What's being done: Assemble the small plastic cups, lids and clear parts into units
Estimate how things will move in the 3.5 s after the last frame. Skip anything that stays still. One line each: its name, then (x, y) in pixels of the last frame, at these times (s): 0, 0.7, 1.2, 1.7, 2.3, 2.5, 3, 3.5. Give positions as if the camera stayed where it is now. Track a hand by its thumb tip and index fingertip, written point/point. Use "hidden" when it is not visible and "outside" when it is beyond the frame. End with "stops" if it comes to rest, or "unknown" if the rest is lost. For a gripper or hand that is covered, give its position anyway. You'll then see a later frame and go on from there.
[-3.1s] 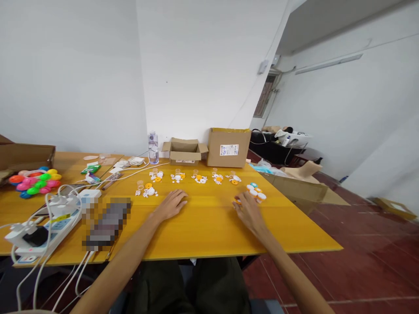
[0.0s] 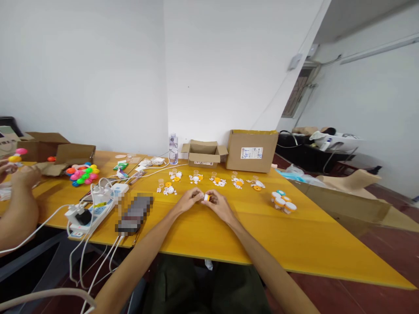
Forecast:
left hand: (204, 195)/(202, 199) (205, 196)/(203, 195) (204, 196)/(204, 195) (204, 195)/(203, 195) (204, 193)/(201, 200) (205, 196)/(203, 197) (203, 190)/(199, 199) (196, 190)/(195, 190)

